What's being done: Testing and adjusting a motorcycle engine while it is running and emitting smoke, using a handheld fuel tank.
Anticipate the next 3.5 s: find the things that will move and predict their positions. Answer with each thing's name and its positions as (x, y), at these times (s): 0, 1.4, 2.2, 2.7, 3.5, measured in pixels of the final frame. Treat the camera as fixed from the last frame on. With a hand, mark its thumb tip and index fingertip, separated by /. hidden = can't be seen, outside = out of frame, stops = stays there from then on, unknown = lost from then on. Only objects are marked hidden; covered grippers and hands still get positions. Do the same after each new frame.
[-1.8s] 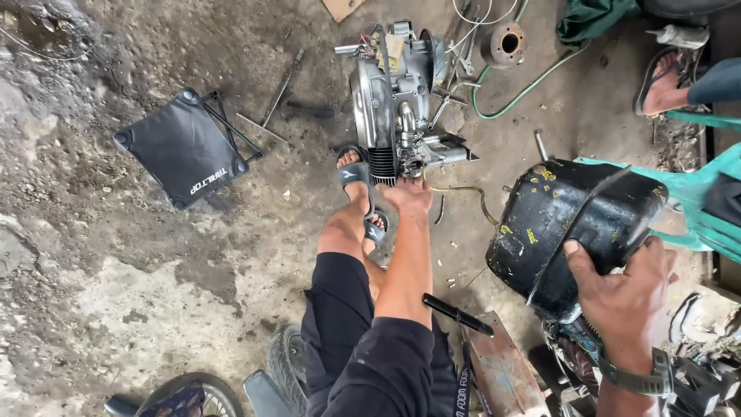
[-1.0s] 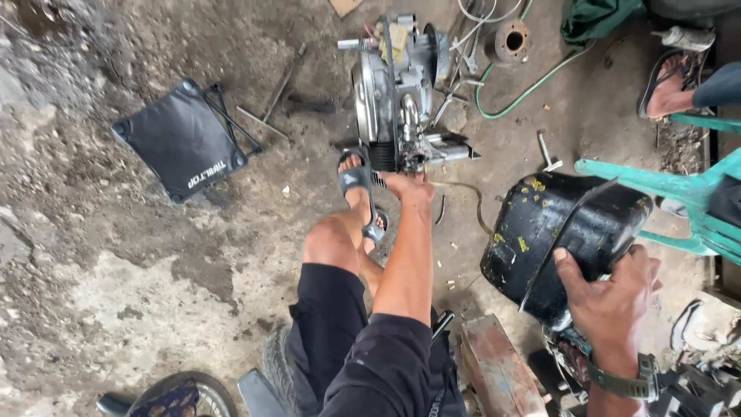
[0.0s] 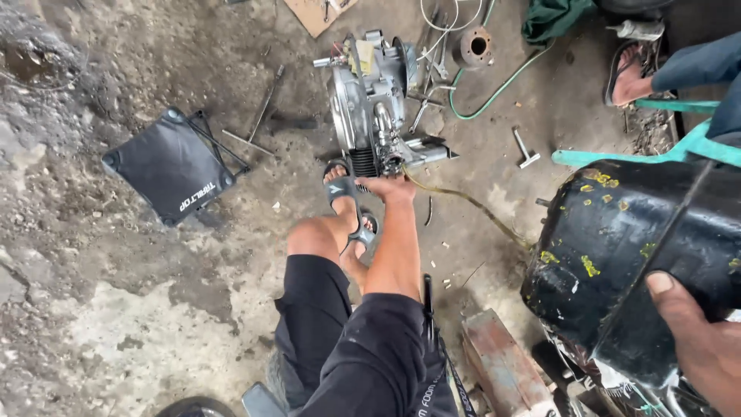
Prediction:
black fuel tank with yellow paint flecks: (643, 264) (630, 282) (622, 236) (609, 215) (610, 271)
silver motorcycle engine: (373, 110) (371, 104) (368, 84) (369, 88) (369, 106)
yellowish fuel hose: (472, 202) (468, 207) (472, 174) (468, 164) (463, 195)
left hand: (353, 180)/(383, 174) (392, 179)/(390, 180) (397, 170)/(397, 170) stops
right hand: (659, 276)/(700, 344) (624, 303)/(673, 280) (629, 254)/(662, 251) (614, 238)/(654, 226) (610, 281)/(644, 265)

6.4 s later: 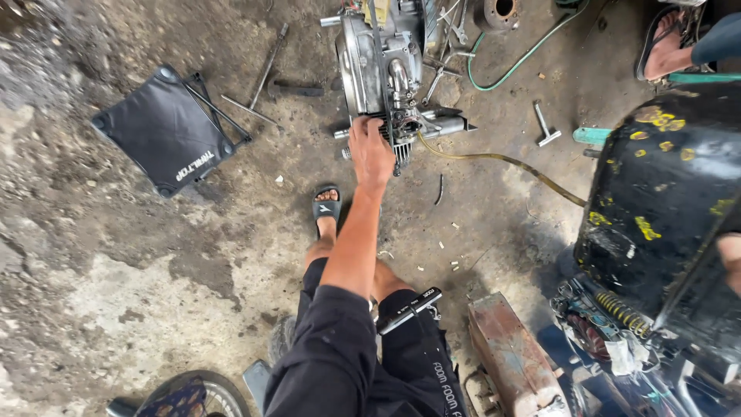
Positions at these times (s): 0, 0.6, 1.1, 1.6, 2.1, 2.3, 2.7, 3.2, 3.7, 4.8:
black fuel tank with yellow paint flecks: hidden (654, 247) (656, 187) (738, 171) (636, 232) (657, 234) (682, 233) (679, 238) (660, 284) hidden
silver motorcycle engine: (382, 79) (378, 72) (380, 32) (395, 39) (379, 74) (377, 66) (382, 52) (379, 59) (382, 72) (381, 56)
yellowish fuel hose: hidden (491, 176) (500, 129) (544, 137) (484, 168) (489, 161) (497, 155) (508, 159) (494, 185) hidden
left hand: (385, 143)/(387, 126) (414, 133)/(414, 127) (420, 121)/(420, 113) (202, 229)/(214, 238) (375, 161)/(409, 159) (366, 153)/(394, 158) (359, 151)/(392, 151) (364, 152)/(381, 135) (362, 152)/(380, 136) (353, 145)/(385, 149)

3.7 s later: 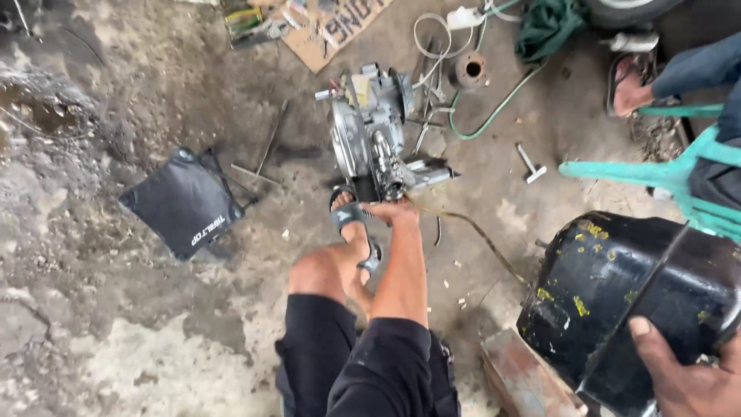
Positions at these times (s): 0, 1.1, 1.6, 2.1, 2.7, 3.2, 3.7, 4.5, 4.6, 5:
black fuel tank with yellow paint flecks: (628, 307) hidden (606, 243) (609, 283) (594, 291) (593, 278) (594, 276) (625, 248) (628, 246) (632, 252)
yellowish fuel hose: (475, 226) hidden (474, 190) (471, 210) (468, 220) (470, 217) (469, 215) (477, 203) stops
left hand: (361, 200)/(376, 183) (352, 194)/(381, 194) (362, 202)/(379, 198) (372, 222)/(370, 222) (372, 182)/(370, 181) (370, 178)/(370, 188) (372, 180)/(371, 190) (375, 178)/(373, 191) (376, 180)/(372, 188) (375, 177)/(374, 201)

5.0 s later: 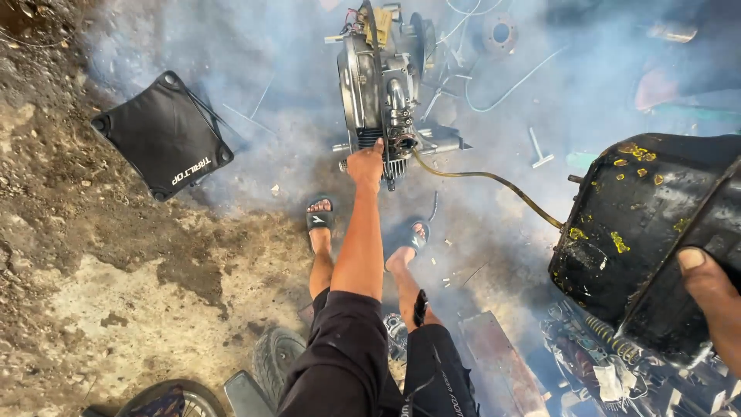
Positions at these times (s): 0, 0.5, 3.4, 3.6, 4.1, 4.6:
black fuel tank with yellow paint flecks: (654, 246) (647, 245) hidden hidden hidden (638, 229)
left hand: (379, 139)/(374, 165) (379, 139)/(376, 160) (379, 136)/(383, 152) (378, 135)/(382, 152) stops

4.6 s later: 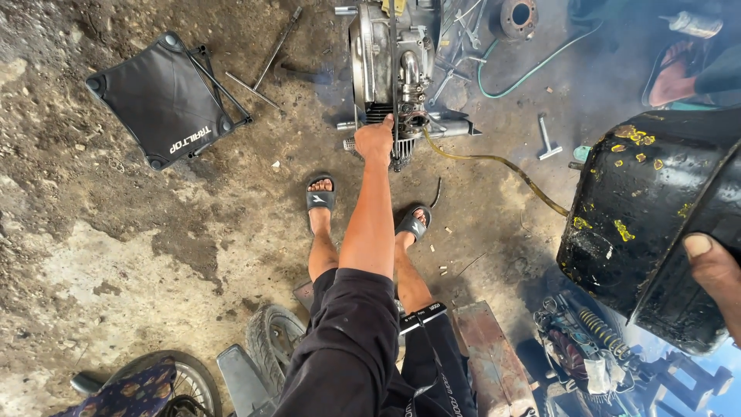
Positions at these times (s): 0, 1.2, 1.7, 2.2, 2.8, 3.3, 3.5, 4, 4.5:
black fuel tank with yellow paint flecks: (655, 226) (656, 225) (656, 224) (684, 215) (689, 192) (630, 202) (628, 207) (642, 211) (645, 214)
yellowish fuel hose: (498, 159) (499, 160) (500, 160) (510, 159) (507, 173) (480, 177) (477, 179) (480, 184) (483, 185)
left hand: (391, 115)/(385, 137) (391, 116)/(386, 137) (391, 115)/(386, 138) (363, 149)/(372, 161) (224, 325)/(236, 339) (227, 331)/(227, 334) (219, 322)/(223, 324) (196, 296)/(213, 308) (201, 293)/(215, 305)
right hand: (687, 241)/(698, 197) (680, 255)/(695, 234) (681, 248)/(689, 217) (735, 216)/(728, 208) (644, 194)/(737, 204) (596, 195)/(661, 209) (591, 198)/(652, 222) (612, 195)/(681, 237) (614, 200)/(683, 236)

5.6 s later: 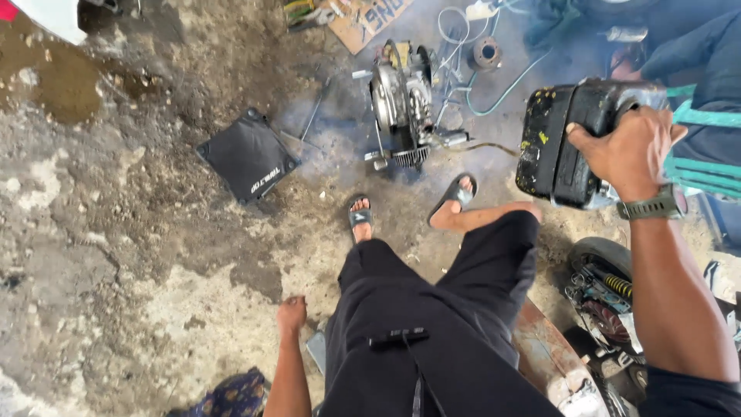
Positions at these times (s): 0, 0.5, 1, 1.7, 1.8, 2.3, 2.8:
black fuel tank with yellow paint flecks: (582, 141) (597, 102) (602, 72) (594, 64) (602, 59) (614, 67) (602, 79)
yellowish fuel hose: (480, 145) (485, 121) (490, 106) (489, 99) (495, 94) (501, 112) (495, 120)
left hand: (301, 296)/(304, 300) (318, 286)/(323, 294) (331, 269)/(340, 278) (353, 210)/(354, 215) (395, 162)/(389, 165) (414, 143)/(409, 146) (357, 232)/(353, 238)
right hand: (567, 135)/(613, 151) (589, 94)/(641, 111) (594, 71)/(653, 80) (582, 57)/(631, 64) (585, 54)/(643, 63) (594, 72)/(658, 71) (585, 78)/(641, 84)

